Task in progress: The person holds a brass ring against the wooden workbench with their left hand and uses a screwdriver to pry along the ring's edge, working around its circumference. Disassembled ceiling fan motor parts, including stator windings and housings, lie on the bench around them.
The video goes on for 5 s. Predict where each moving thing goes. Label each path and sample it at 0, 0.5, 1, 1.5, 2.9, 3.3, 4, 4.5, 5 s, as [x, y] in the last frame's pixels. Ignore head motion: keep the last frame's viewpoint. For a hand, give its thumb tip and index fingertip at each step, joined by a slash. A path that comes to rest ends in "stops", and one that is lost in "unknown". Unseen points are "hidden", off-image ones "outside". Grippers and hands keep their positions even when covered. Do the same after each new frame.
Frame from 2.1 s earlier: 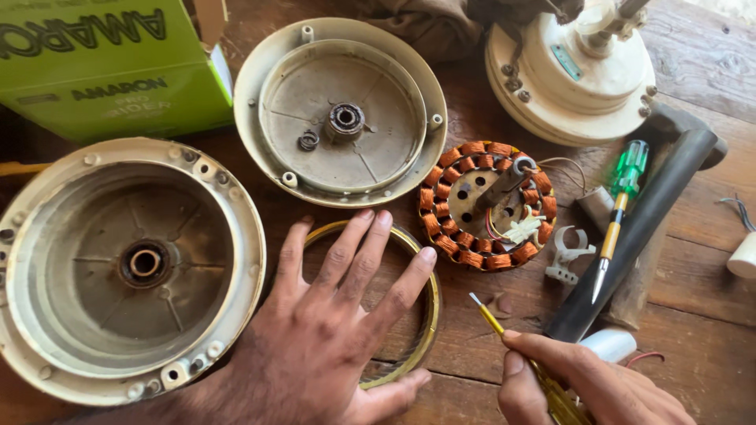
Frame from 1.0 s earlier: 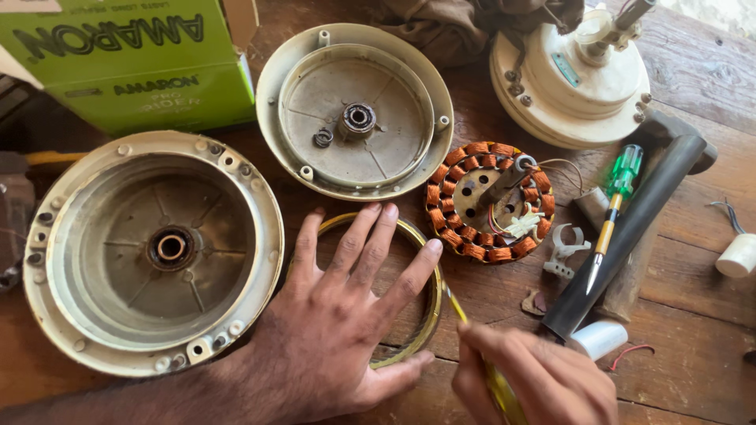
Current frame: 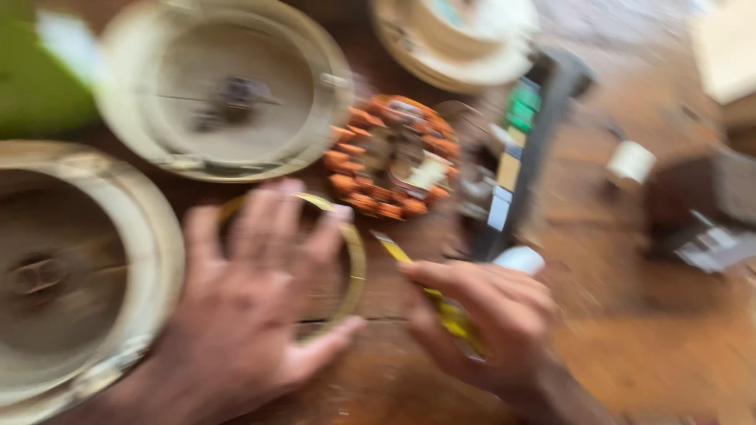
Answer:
yellow-handled screwdriver: [430, 292] [390, 301] [384, 300] [381, 299] [385, 299] [386, 299] [386, 297] [387, 296] [415, 281]
left hand: [353, 325]/[330, 209] [328, 320]/[312, 207] [327, 319]/[308, 208] [325, 318]/[309, 209] [328, 319]/[312, 210] [331, 320]/[315, 211] [331, 320]/[315, 211] [331, 320]/[315, 211] [346, 322]/[326, 210]
right hand: [418, 292]/[415, 268] [377, 293]/[376, 269] [373, 296]/[371, 271] [368, 295]/[368, 272] [371, 291]/[370, 271] [372, 292]/[369, 270] [374, 291]/[371, 269] [376, 290]/[373, 269] [397, 275]/[402, 246]

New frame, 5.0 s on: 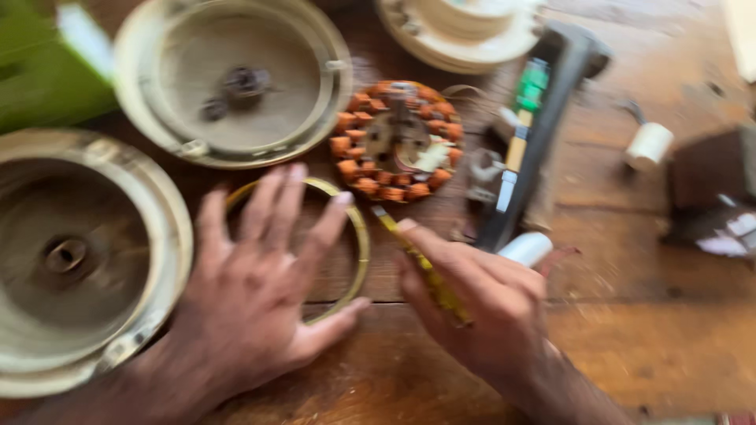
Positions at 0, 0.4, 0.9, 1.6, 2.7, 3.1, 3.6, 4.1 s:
left hand: [356, 309]/[334, 198] [377, 306]/[355, 196] [383, 304]/[357, 198] stops
right hand: [404, 261]/[409, 233] [413, 274]/[404, 238] [416, 262]/[423, 239] [410, 273]/[413, 248] [406, 272]/[408, 248] [407, 271]/[410, 248] [409, 273]/[415, 255] [411, 270]/[417, 252]

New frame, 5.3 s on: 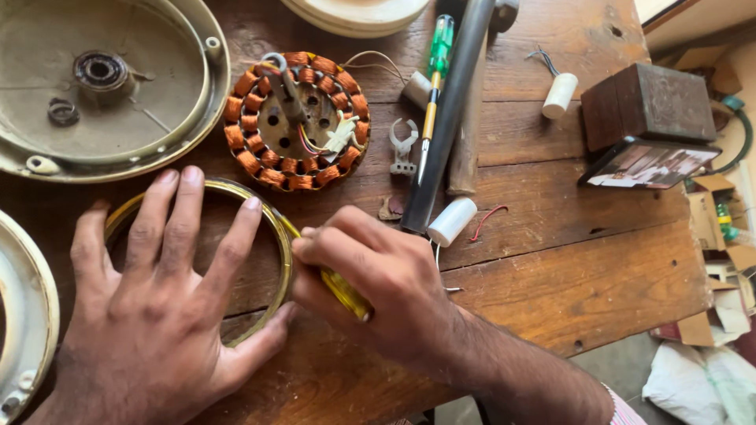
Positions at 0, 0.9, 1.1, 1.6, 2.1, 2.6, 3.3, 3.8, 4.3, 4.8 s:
yellow-handled screwdriver: [319, 263] [363, 264] [361, 255] [370, 252] [385, 266] [382, 273] [379, 265] [373, 263] [372, 259] [367, 256]
left hand: [282, 312]/[247, 202] [318, 309]/[278, 197] [322, 307]/[282, 197] [327, 302]/[285, 194] stops
right hand: [303, 282]/[307, 255] [335, 259]/[336, 237] [337, 257]/[341, 234] [353, 259]/[354, 237] [365, 259]/[372, 245] [352, 264]/[360, 244] [355, 261]/[361, 241] [348, 263]/[355, 242] stops

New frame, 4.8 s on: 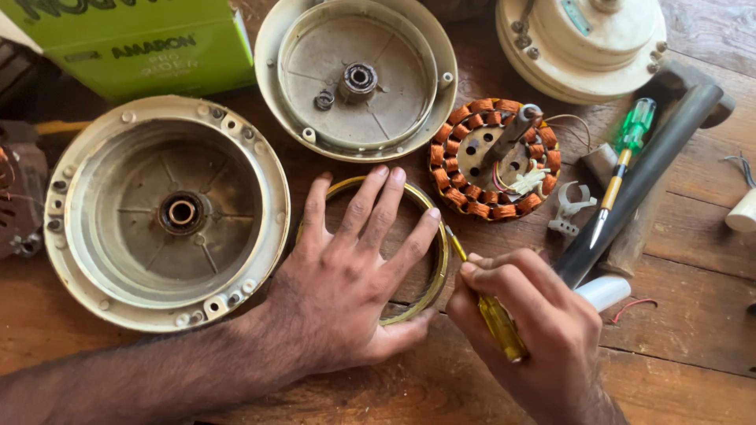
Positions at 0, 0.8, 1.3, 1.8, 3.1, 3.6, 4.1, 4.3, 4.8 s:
yellow-handled screwdriver: [483, 294] [522, 308] [496, 293] [498, 317] [492, 311] [491, 305] [489, 308] [488, 311] [511, 307]
left hand: [425, 319]/[428, 211] [424, 333]/[423, 223] [407, 349]/[422, 226] [427, 328]/[423, 204] [425, 322]/[428, 199] [425, 323]/[429, 198] [426, 323]/[429, 200] [427, 329]/[430, 200] [429, 329]/[432, 203]
right hand: [459, 294]/[476, 276] [495, 295]/[523, 293] [470, 286]/[491, 274] [471, 296]/[493, 297] [465, 292]/[488, 295] [464, 290]/[487, 291] [464, 295]/[486, 295] [461, 296]/[484, 294] [479, 287]/[503, 294]

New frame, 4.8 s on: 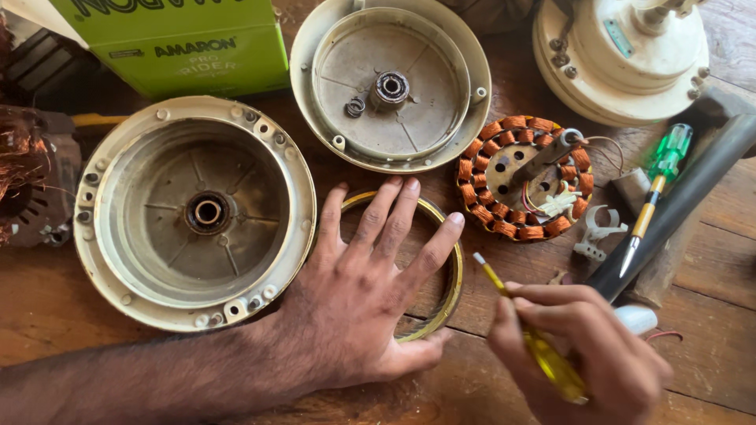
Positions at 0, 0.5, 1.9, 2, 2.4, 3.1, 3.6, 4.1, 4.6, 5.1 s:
yellow-handled screwdriver: [527, 327] [516, 336] [542, 355] [551, 344] [550, 334] [517, 332] [511, 333] [513, 338] [511, 335] [514, 343]
right hand: [495, 304]/[520, 313] [487, 325]/[496, 306] [506, 335]/[515, 332] [514, 327]/[526, 316] [520, 313]/[534, 307] [492, 314]/[510, 303] [484, 313]/[502, 313] [484, 304]/[502, 310] [484, 306]/[502, 308] [489, 313]/[509, 319]

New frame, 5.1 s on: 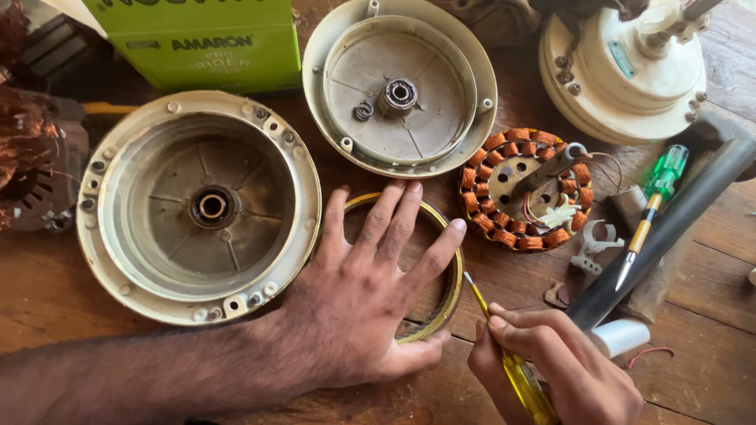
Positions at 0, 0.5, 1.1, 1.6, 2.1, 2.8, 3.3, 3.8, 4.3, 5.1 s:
yellow-handled screwdriver: [508, 353] [497, 332] [505, 395] [472, 392] [490, 277] [552, 332] [537, 324] [512, 334] [503, 333] [505, 337]
left hand: [441, 342]/[453, 221] [441, 346]/[455, 220] [453, 331]/[459, 211] [453, 324]/[459, 206] [414, 322]/[429, 204] [423, 345]/[437, 223] [427, 347]/[443, 226] [434, 345]/[453, 222] [435, 348]/[455, 217] [434, 345]/[455, 213]
right hand: [484, 322]/[504, 329] [481, 323]/[498, 315] [473, 361]/[506, 324] [461, 329]/[487, 295] [469, 280]/[488, 264] [525, 303]/[562, 293] [511, 305]/[541, 295] [486, 313]/[505, 306] [479, 315]/[489, 295] [479, 313]/[493, 301]

